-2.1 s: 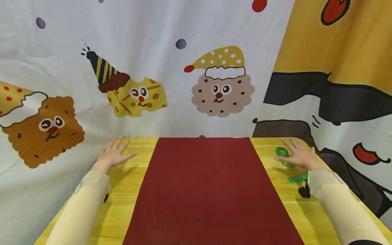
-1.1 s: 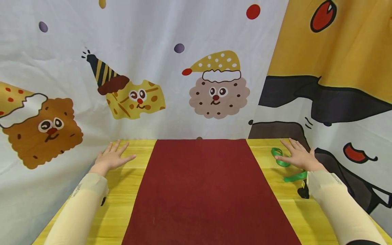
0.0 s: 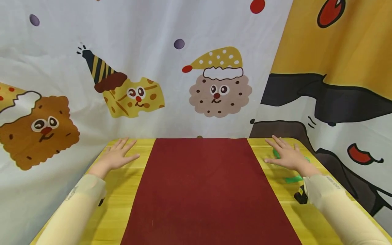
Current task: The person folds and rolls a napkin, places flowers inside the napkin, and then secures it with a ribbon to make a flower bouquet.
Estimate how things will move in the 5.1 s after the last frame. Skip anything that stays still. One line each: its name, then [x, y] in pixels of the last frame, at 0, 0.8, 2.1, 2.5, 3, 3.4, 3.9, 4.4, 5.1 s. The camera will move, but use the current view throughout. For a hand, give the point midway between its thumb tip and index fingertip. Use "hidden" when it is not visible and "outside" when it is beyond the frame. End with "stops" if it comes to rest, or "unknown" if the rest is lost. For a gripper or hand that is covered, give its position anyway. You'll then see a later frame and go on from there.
left hand: [137, 148] [176, 172] outside outside outside outside stops
right hand: [267, 150] [227, 175] [237, 226] outside outside outside outside [282, 236] outside

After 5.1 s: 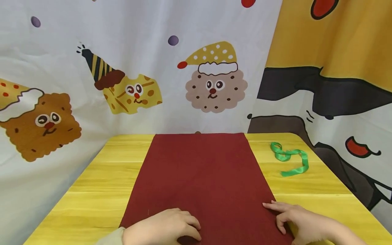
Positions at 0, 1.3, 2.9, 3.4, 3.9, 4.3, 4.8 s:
left hand: outside outside outside [199, 244] [202, 242] [209, 236] [211, 224]
right hand: [288, 243] [282, 236] [280, 205] [283, 200] [280, 193] [279, 189] [277, 182]

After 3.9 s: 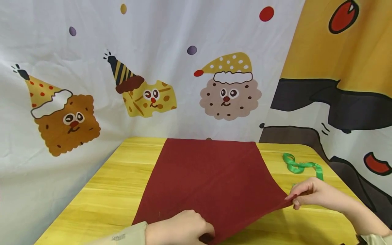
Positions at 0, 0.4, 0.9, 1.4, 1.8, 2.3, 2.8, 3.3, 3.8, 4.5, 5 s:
dark red cloth napkin: [211, 187] [212, 187] [211, 186] [210, 183] [210, 181] [212, 181] [211, 181] [211, 180] [210, 180] [208, 179] [206, 178]
left hand: outside [221, 241] [223, 230] [217, 217] [213, 208] [212, 201] [208, 197] [205, 190] [203, 184] [197, 179] [192, 174]
right hand: [294, 203] [294, 199] [291, 192] [279, 177] [271, 168] [263, 158] [256, 152] [252, 145] [245, 138] [236, 134] [228, 131]

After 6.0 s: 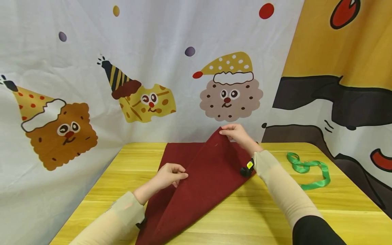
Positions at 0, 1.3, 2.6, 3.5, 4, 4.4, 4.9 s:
dark red cloth napkin: [206, 181] [201, 181] [196, 180] [192, 180] stops
left hand: [188, 176] [184, 175] [175, 174] [169, 175] [167, 174] [165, 173] [162, 177]
right hand: [221, 131] [212, 130] [200, 129] [194, 130] [192, 128] [190, 128] [185, 129]

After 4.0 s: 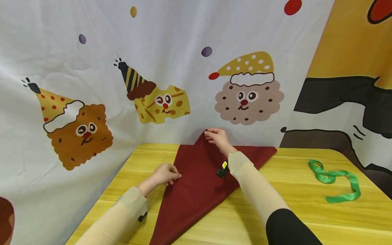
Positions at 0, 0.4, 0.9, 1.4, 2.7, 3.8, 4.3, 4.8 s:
left hand: [180, 177] [178, 176] [175, 180] [174, 181] stops
right hand: [206, 131] [204, 130] [199, 131] [197, 132] [195, 132] [195, 137] [194, 137] [193, 139]

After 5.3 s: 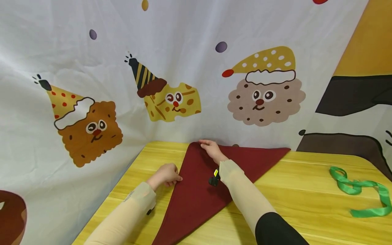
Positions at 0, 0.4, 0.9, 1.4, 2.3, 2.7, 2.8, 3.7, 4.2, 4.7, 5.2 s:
left hand: [180, 181] [180, 181] [180, 181] [180, 181] [174, 204] [169, 228] [167, 236] outside outside [156, 244] [163, 235]
right hand: [201, 143] [200, 144] [198, 148] [200, 149] [190, 198] [178, 226] [176, 231] outside outside outside [175, 244]

